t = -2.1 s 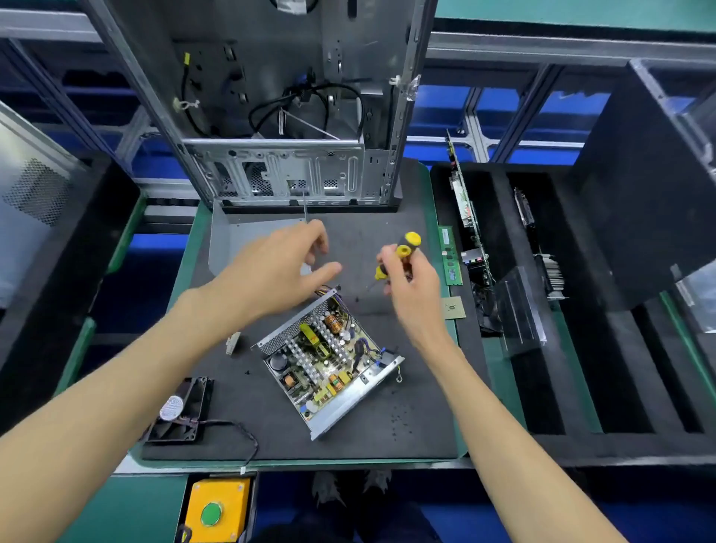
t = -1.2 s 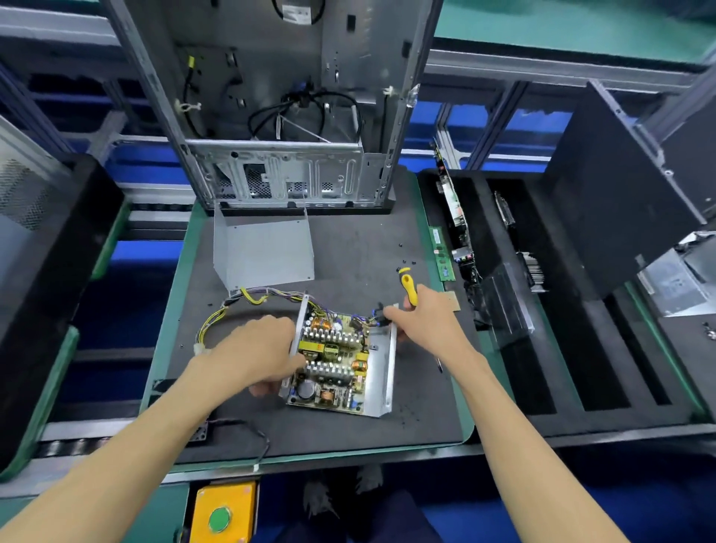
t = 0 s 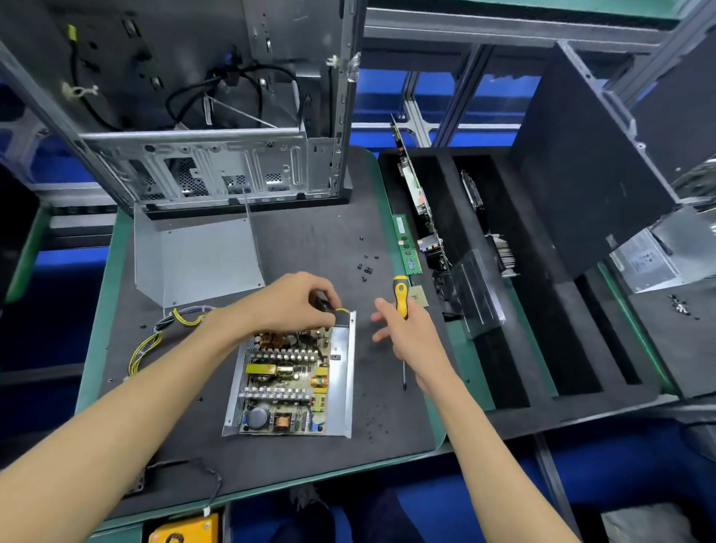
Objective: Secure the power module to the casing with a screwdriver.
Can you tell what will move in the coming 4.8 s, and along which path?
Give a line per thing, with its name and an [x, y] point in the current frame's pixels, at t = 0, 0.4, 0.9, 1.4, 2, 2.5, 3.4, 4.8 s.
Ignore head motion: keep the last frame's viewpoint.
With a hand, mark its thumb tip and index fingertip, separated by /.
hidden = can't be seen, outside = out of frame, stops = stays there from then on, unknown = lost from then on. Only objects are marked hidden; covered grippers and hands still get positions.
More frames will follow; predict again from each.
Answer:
yellow and black screwdriver: [402, 312] [388, 310] [421, 304] [445, 296] [425, 267] [385, 264] [402, 294] [356, 311]
small black screw: hidden hidden hidden hidden [353, 259] [295, 270] [319, 298] [321, 350]
left hand: [333, 318]/[341, 311] [334, 342]/[338, 337] [337, 270]/[349, 269] [358, 251]/[361, 258] [343, 260]/[354, 254] [284, 274]/[298, 265] [308, 284]/[323, 270] [330, 320]/[327, 331]
right hand: [380, 299]/[383, 315] [364, 296]/[373, 314] [428, 283]/[403, 303] [455, 280]/[431, 293] [418, 253]/[411, 269] [381, 250]/[367, 260] [397, 281]/[385, 289] [337, 308]/[337, 315]

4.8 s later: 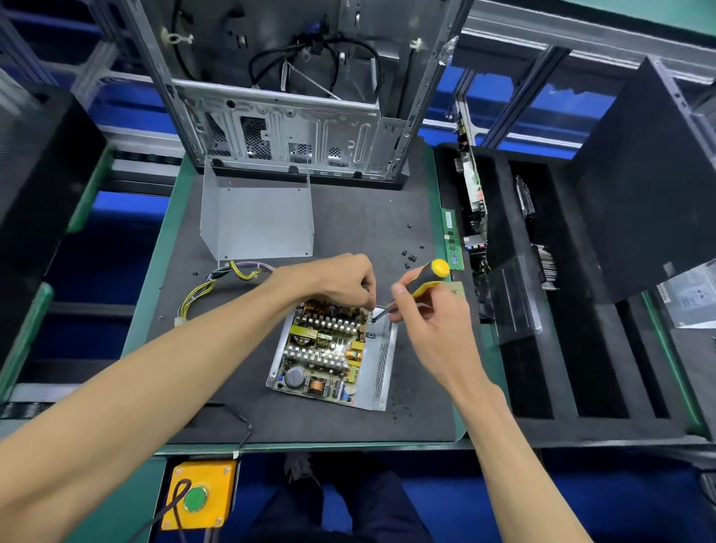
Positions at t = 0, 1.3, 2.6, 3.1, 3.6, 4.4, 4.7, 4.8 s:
yellow and black screwdriver: [414, 289] [385, 286] [386, 291] [386, 291] [390, 303] [386, 298] stops
right hand: [396, 283]/[394, 290] [367, 297]/[387, 290] [367, 305]/[382, 296] [365, 308]/[379, 296] [359, 311]/[386, 313] [366, 314]/[376, 314] stops

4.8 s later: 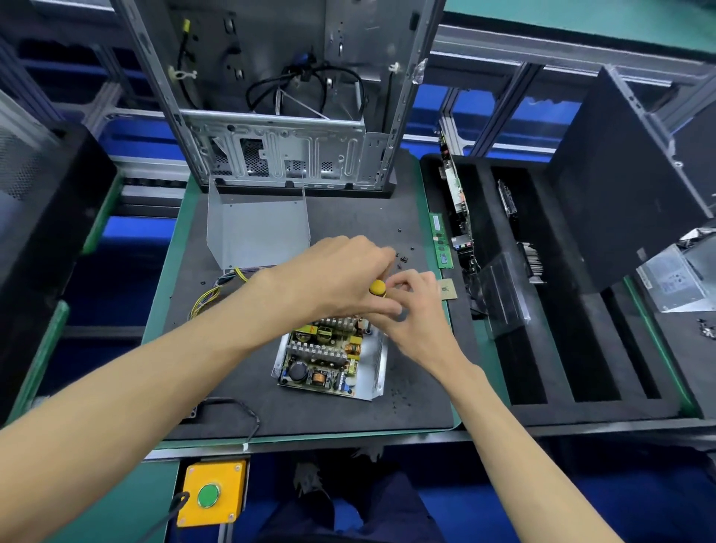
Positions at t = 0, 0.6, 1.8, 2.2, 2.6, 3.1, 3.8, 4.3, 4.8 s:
yellow and black screwdriver: [377, 290] hidden [459, 284] [414, 313] [418, 316] [419, 321] [416, 325] [421, 330] [416, 316]
open metal power supply module: [331, 350] [331, 350] [334, 347] [335, 347] [335, 346] [335, 348] [338, 344] [335, 343] [333, 335]
left hand: [391, 302]/[380, 281] [392, 293]/[387, 282] [378, 312]/[375, 285] [369, 312]/[374, 285] [371, 322]/[375, 304] [384, 310]/[384, 295] [378, 313]/[371, 309] [397, 311]/[379, 308] [383, 287]/[375, 302]
right hand: [359, 310]/[372, 309] [372, 314]/[386, 324] [445, 263]/[450, 291] [379, 322]/[404, 322] [377, 318]/[409, 323] [383, 320]/[411, 331] [382, 314]/[398, 337] [421, 307]/[406, 328] [388, 301]/[389, 320]

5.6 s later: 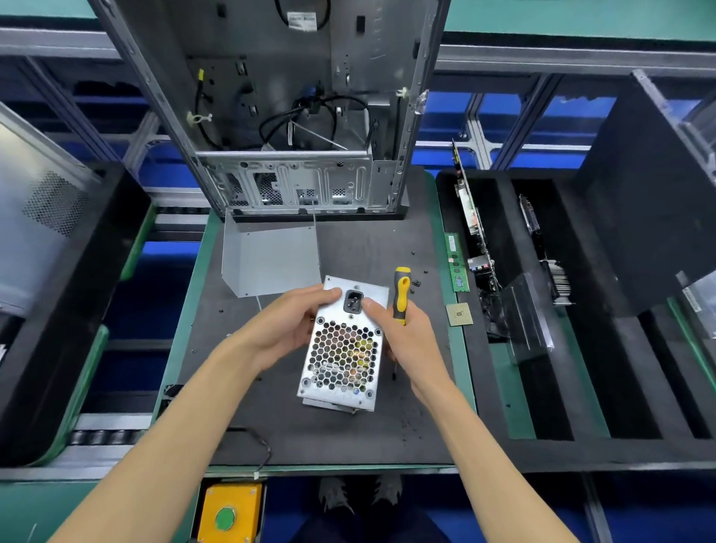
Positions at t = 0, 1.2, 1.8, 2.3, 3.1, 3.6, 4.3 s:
yellow and black screwdriver: [399, 309] [496, 301] [511, 289] [492, 246] [458, 274] [452, 284] [447, 291]
small black screw: hidden hidden hidden hidden [377, 259] [373, 271] [378, 283]
left hand: [342, 294]/[359, 301] [421, 264]/[425, 266] [430, 254]/[433, 261] [416, 224]/[420, 222] [371, 262]/[375, 253] [366, 272]/[373, 264] [351, 297]/[367, 304]
right hand: [365, 299]/[379, 318] [495, 287]/[478, 298] [510, 276]/[494, 280] [479, 236]/[477, 233] [447, 260]/[439, 264] [441, 268]/[434, 275] [435, 274]/[429, 283]

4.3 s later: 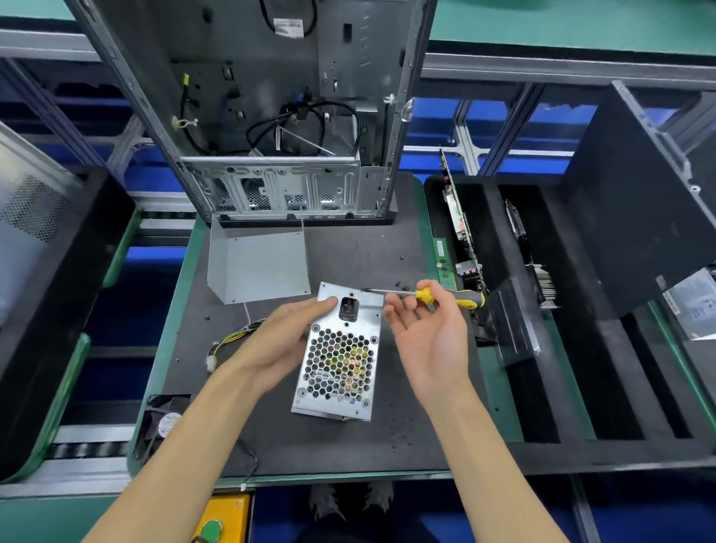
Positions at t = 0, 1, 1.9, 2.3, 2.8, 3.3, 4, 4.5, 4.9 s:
yellow and black screwdriver: [434, 297] [425, 292] [388, 248] [377, 236] [353, 236] [360, 243] [407, 238] [418, 227] [425, 222]
small black screw: [366, 290] [354, 289] [341, 290] [344, 291] [336, 294] [334, 295] [342, 292] [348, 282] [351, 275]
left hand: [339, 304]/[356, 310] [337, 304]/[351, 309] [334, 306]/[348, 308] [336, 304]/[349, 306] [335, 305]/[347, 309] [336, 305]/[346, 310] [318, 282]/[323, 280] [346, 289]/[348, 283] [345, 285]/[351, 280]
right hand: [422, 280]/[417, 290] [416, 280]/[408, 287] [366, 242]/[362, 251] [352, 242]/[337, 225] [339, 217]/[350, 219] [378, 205]/[339, 213] [451, 197]/[412, 197] [465, 188]/[425, 185] [477, 182]/[437, 181]

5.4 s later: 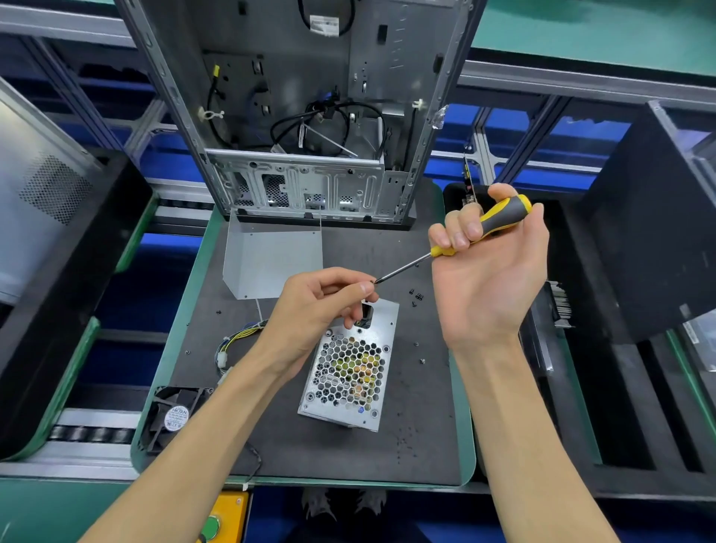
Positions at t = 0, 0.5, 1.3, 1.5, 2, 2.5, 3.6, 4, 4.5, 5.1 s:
yellow and black screwdriver: [461, 237] [462, 242] [464, 248] [464, 251] [462, 253] [452, 254] [412, 247] [387, 253] [369, 247] [362, 251]
small black screw: [376, 282] [380, 284] [385, 288] [385, 291] [386, 294] [379, 299] [364, 297] [362, 298] [357, 300] [351, 301]
left hand: [368, 289]/[375, 288] [371, 288]/[379, 294] [350, 310]/[364, 318] [349, 310]/[364, 315] [349, 309]/[365, 317] [351, 309]/[367, 318] [351, 312]/[361, 313] stops
right hand: [517, 203]/[482, 198] [514, 208]/[485, 208] [517, 216]/[487, 214] [514, 220]/[484, 218] [513, 222]/[481, 220] [503, 222]/[471, 221] [446, 209]/[406, 217] [402, 215]/[377, 220] [359, 211]/[368, 205] [365, 212]/[357, 215]

